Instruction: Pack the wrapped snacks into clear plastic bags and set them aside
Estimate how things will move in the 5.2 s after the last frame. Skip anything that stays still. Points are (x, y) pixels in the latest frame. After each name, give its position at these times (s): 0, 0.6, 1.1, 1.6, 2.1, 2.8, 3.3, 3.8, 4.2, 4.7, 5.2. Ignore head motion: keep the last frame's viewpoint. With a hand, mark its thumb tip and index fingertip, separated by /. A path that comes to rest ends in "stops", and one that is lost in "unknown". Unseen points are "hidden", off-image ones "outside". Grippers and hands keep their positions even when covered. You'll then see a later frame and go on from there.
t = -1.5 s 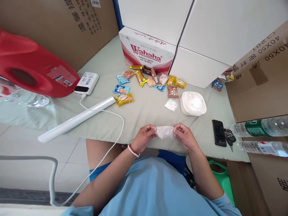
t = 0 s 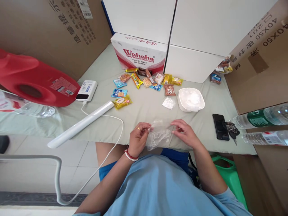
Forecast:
clear plastic bag: (159, 135) (163, 128) (162, 131) (158, 131) (152, 138) (154, 113) (155, 125) (158, 130) (159, 130) (159, 130) (158, 124)
small folded clear plastic bag: (169, 103) (169, 103) (169, 103) (169, 103) (169, 103) (169, 103) (169, 103) (169, 103) (178, 98) hidden hidden
left hand: (149, 129)/(150, 128) (138, 141)/(139, 143) (164, 134)/(159, 125) (154, 126)/(157, 128) (131, 115)/(126, 129) (156, 120)/(152, 119) (140, 117)/(138, 121) (138, 127)/(141, 126) (151, 139)/(155, 131) stops
right hand: (171, 133)/(168, 127) (184, 122)/(184, 123) (173, 126)/(170, 125) (162, 128)/(162, 129) (179, 121)/(180, 122) (158, 110)/(159, 113) (172, 117)/(173, 119) (177, 102)/(176, 101) (182, 96)/(181, 94) (166, 101)/(165, 100) (145, 102)/(146, 100)

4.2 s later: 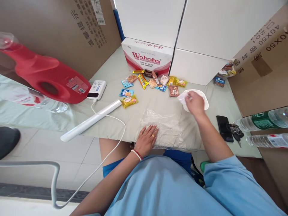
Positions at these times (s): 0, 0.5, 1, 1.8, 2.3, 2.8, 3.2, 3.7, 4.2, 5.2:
clear plastic bag: (164, 129) (164, 129) (163, 123) (155, 120) (159, 116) (159, 120) stops
pale pink snack packet: (164, 80) (164, 80) (164, 80) (164, 80) (164, 80) (164, 80) (161, 79) (163, 82) (163, 82) (157, 112)
left hand: (155, 138)/(160, 130) (156, 137)/(160, 129) (156, 137)/(160, 129) (152, 129)/(154, 123) (147, 122)/(148, 116) (163, 134)/(167, 125) (165, 137)/(168, 128) stops
right hand: (187, 97)/(186, 95) (171, 101)/(170, 100) (151, 102)/(152, 100) (156, 110)/(154, 105) (176, 127)/(175, 119) (179, 116)/(177, 110) (161, 84)/(162, 79) (169, 84)/(168, 83) (171, 79)/(170, 80) (163, 115)/(164, 118)

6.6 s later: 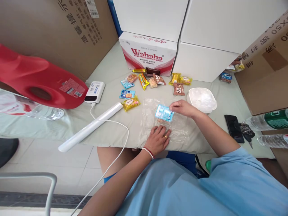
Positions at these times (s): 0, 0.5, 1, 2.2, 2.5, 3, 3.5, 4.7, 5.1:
clear plastic bag: (164, 124) (164, 124) (164, 124) (164, 124) (164, 124) (164, 124) (164, 124) (164, 112) (165, 112)
blue snack packet: (164, 113) (165, 117) (166, 118) (172, 94) stops
orange cracker packet: (153, 83) (153, 83) (153, 83) (151, 81) (162, 99) (164, 115) stops
left hand: (169, 139)/(171, 131) (169, 138)/(170, 130) (150, 120)/(154, 120) (157, 132)/(155, 121) (157, 132)/(155, 121) (156, 131)/(155, 121) (156, 131)/(153, 119) (145, 108)/(144, 111) (142, 109)/(144, 104)
right hand: (169, 108)/(168, 111) (169, 112)/(167, 113) (171, 114)/(168, 114) (153, 85)/(156, 79) (166, 101)/(167, 98) (168, 111)/(171, 107) (167, 121)/(162, 110) (182, 110)/(182, 112) (182, 103)/(181, 104)

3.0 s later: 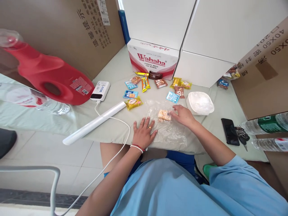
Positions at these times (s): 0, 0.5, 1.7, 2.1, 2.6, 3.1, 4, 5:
clear plastic bag: (166, 124) (166, 124) (164, 112) (164, 113) (166, 114) (166, 117) (164, 118) (164, 118)
orange cracker packet: (164, 115) (164, 116) (163, 116) (163, 116) (167, 115) (167, 117) (159, 118) (161, 119)
left hand: (156, 131)/(155, 121) (156, 130)/(154, 119) (147, 108)/(145, 111) (145, 108)/(146, 103) (165, 116)/(166, 114) (165, 117)/(166, 115) (151, 107)/(147, 104) (152, 117)/(149, 116)
right hand: (168, 112)/(171, 108) (166, 121)/(163, 111) (181, 111)/(181, 113) (181, 105)/(180, 106) (164, 104)/(164, 103) (164, 106)/(164, 106) (163, 120)/(160, 121) (164, 120)/(161, 121)

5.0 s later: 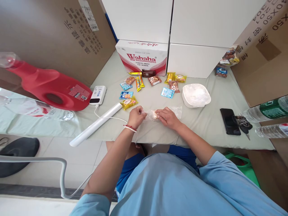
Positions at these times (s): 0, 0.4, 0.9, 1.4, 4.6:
left hand: (147, 114)/(144, 114) (158, 113)/(161, 113) (158, 118)/(161, 114) (155, 120)/(158, 114) (154, 124)/(155, 123)
right hand: (158, 116)/(156, 118) (164, 114)/(160, 113) (174, 111)/(174, 112) (158, 108)/(157, 109) (220, 63)/(217, 65)

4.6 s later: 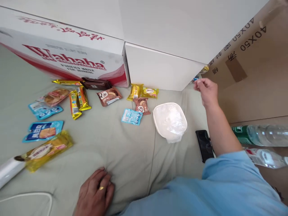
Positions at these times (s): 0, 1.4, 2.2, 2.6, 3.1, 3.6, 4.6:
clear plastic bag: hidden (120, 200) (112, 207) (108, 203) (119, 189) (108, 215) (117, 214)
left hand: (110, 180)/(112, 177) (118, 203)/(122, 200) (91, 208)/(92, 206) (81, 215)/(84, 210) (111, 202)/(110, 194) (99, 213)/(100, 212) (87, 213)/(89, 207)
right hand: (198, 82)/(195, 83) (120, 215)/(127, 198) (131, 197)/(138, 185) outside/(126, 202) outside outside/(127, 193) (135, 210)/(144, 195)

